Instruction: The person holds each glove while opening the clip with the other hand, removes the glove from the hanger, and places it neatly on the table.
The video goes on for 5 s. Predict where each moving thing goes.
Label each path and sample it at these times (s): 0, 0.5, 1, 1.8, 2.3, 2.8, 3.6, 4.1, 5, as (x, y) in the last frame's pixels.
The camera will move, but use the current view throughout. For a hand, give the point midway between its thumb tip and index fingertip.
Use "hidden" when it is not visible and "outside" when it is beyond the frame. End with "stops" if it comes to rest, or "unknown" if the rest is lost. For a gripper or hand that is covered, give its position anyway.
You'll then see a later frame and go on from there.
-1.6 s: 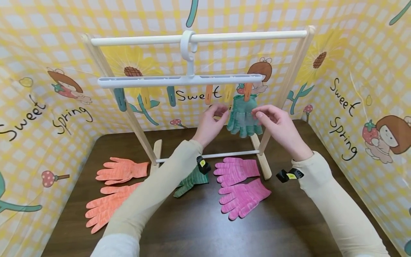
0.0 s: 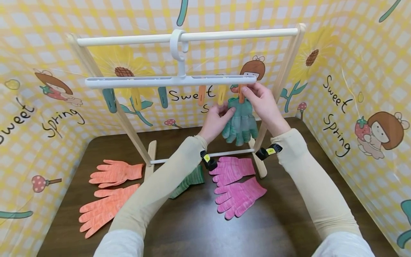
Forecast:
green knit glove: (240, 121) (242, 124) (236, 128) (218, 137) (208, 143) (199, 152) (184, 167) (179, 182) (180, 208)
white clip hanger: (176, 81) (176, 81) (176, 82) (178, 80) (187, 78) stops
orange clip: (241, 94) (243, 95) (242, 96) (243, 95) (250, 84) (244, 84) stops
left hand: (228, 109) (226, 114) (225, 116) (208, 127) (197, 134) (190, 142) (179, 158) (173, 178) (187, 210)
right hand: (233, 89) (233, 88) (233, 89) (233, 90) (237, 91) (238, 100) (240, 116) (240, 120) (241, 123)

